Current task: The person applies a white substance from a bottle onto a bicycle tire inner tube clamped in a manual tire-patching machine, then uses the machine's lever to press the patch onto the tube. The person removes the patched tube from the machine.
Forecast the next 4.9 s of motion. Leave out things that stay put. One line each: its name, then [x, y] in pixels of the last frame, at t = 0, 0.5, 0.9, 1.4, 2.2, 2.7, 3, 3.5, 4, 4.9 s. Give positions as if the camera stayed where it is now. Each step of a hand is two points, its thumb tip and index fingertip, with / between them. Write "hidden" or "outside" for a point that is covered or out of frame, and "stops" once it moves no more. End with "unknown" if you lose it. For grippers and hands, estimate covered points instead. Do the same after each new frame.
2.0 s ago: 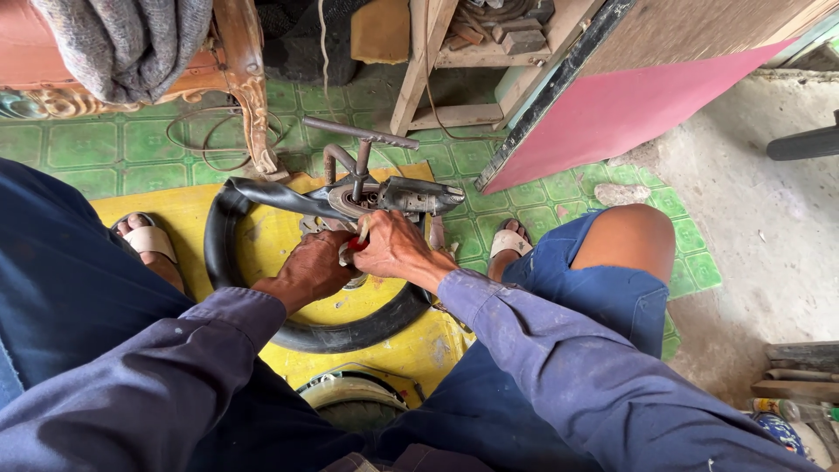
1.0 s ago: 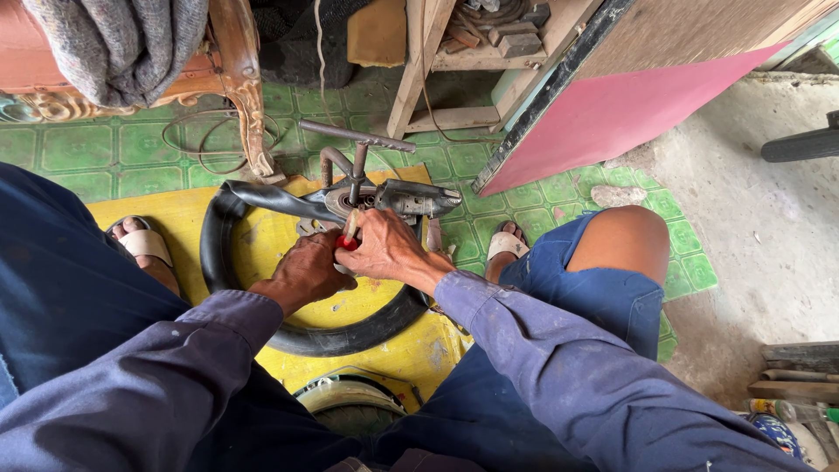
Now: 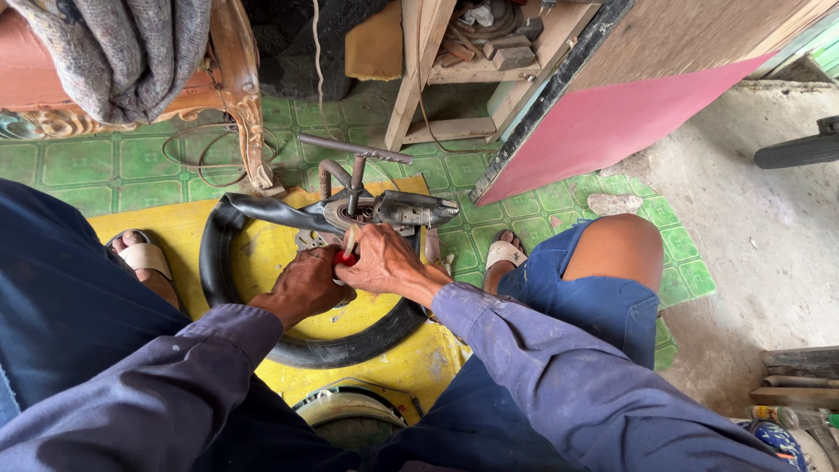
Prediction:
left hand: [354, 295]/[346, 257] [349, 274]/[342, 254] stops

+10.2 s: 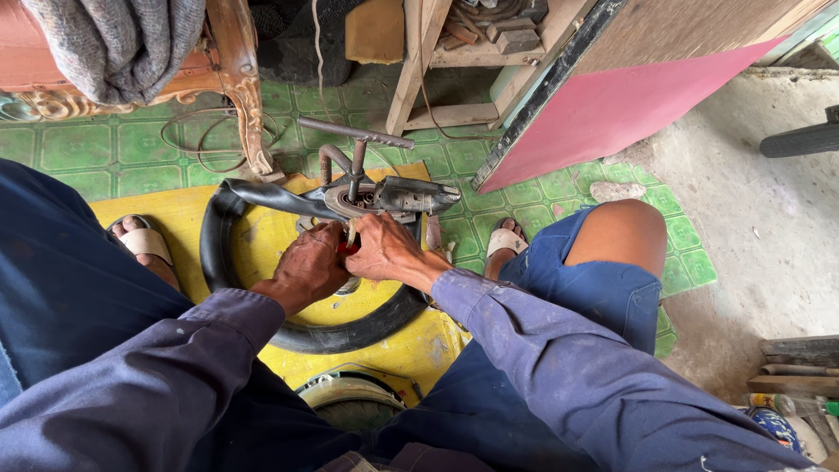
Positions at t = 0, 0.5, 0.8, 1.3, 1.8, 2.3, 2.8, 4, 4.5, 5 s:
white bottle with red nozzle cap: [349, 250] [348, 249] [348, 249] [350, 247] [362, 240] [436, 187] [572, 164] [643, 365] [636, 381] [625, 408]
left hand: [351, 263]/[339, 245] [354, 265]/[342, 246] [352, 266]/[342, 245] [352, 265]/[347, 237] [355, 268]/[343, 231] [368, 268]/[353, 229] [433, 252]/[418, 219] [709, 214]/[677, 199] [730, 291]/[710, 259] [725, 284]/[706, 255]
right hand: [349, 255]/[357, 254] [351, 255]/[360, 254] [348, 253]/[359, 253] [350, 252]/[363, 246] [360, 238]/[375, 230] [445, 169]/[457, 167] [598, 144]/[614, 142] [654, 357]/[667, 370] [643, 374]/[646, 383] [639, 410]/[647, 412]

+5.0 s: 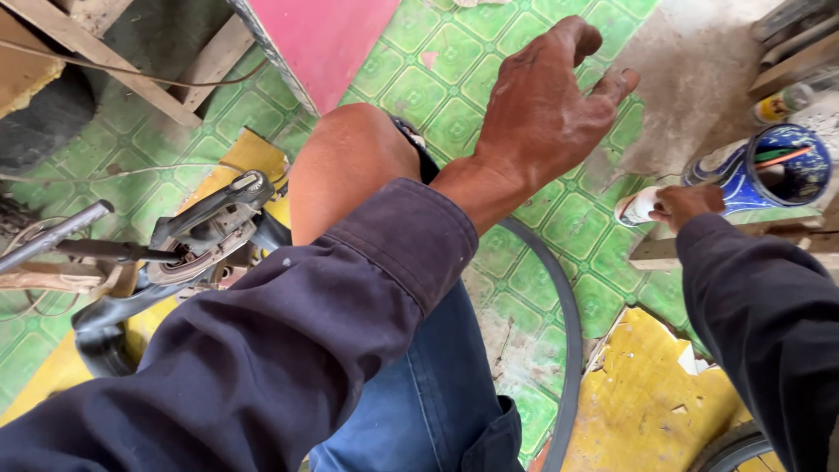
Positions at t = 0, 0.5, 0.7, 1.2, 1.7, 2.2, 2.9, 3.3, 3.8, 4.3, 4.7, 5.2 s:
white bottle with red nozzle cap: [642, 206] [638, 211] [671, 203] [684, 234] hidden hidden hidden hidden hidden hidden hidden hidden
metal T-handle press screw: [39, 245] [39, 245] [39, 245] [39, 245] [39, 245] [39, 245] [132, 261] [144, 257] [137, 244] [136, 259] [117, 264] [120, 265]
left hand: [629, 78]/[591, 38] [621, 92]/[584, 54] [619, 90]/[583, 52] [617, 96]/[581, 69] [482, 70]/[453, 58] [146, 246]/[148, 245] [131, 255]/[132, 253] [140, 219]/[142, 227] [162, 220]/[162, 227] [175, 237]/[172, 235] [168, 254]/[169, 255] [169, 257]/[167, 253]
right hand: [659, 196]/[670, 192] [649, 215]/[663, 206] [676, 209]/[700, 199] [684, 209]/[692, 198] [515, 81]/[507, 79] [267, 141]/[272, 128] [189, 216]/[192, 193] [175, 264]/[195, 237] [169, 254]/[199, 228] [167, 252]/[193, 233] [181, 263]/[191, 238] [188, 257]/[201, 239]

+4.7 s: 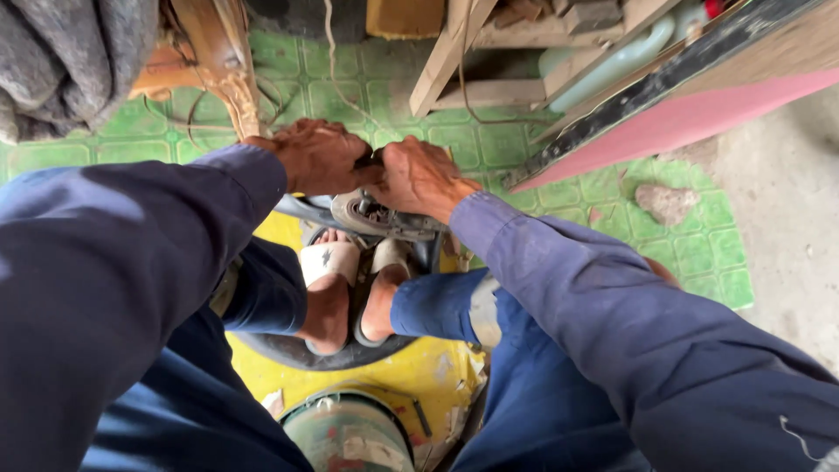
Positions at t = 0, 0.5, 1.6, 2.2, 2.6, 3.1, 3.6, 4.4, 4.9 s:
metal T-handle press screw: [367, 160] [369, 166] [376, 158] [365, 141] [378, 155] [384, 134] [371, 152] [387, 152] [390, 145]
left hand: [386, 180]/[362, 173] [384, 182]/[367, 172] [418, 131]/[424, 96] [356, 120]/[343, 139] [389, 147]/[355, 143] [395, 141]/[366, 143] [366, 159]/[362, 127] [379, 123]/[384, 112] [376, 135]/[385, 111]
right hand: [373, 189]/[391, 179] [378, 189]/[394, 184] [374, 139]/[361, 136] [374, 177]/[380, 164] [386, 170]/[391, 130] [420, 95]/[413, 109] [412, 156]/[412, 155] [421, 205]/[422, 184] [421, 198]/[419, 180]

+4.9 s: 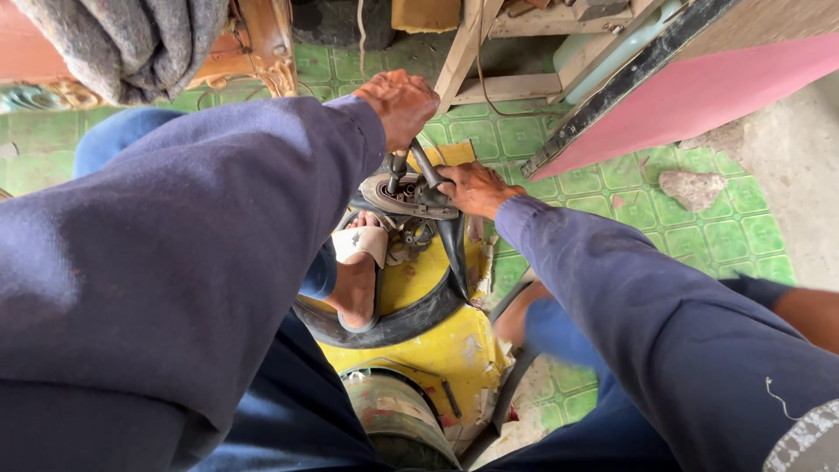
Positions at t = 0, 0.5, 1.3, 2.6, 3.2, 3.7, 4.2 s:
old metal clothes iron: [417, 195] [433, 191] [426, 198] stops
left hand: [396, 126]/[405, 104] [390, 134]/[396, 114] [406, 150]/[390, 127] [396, 136]/[395, 116] [400, 133]/[410, 106] [390, 158]/[427, 118] [409, 124]/[399, 100]

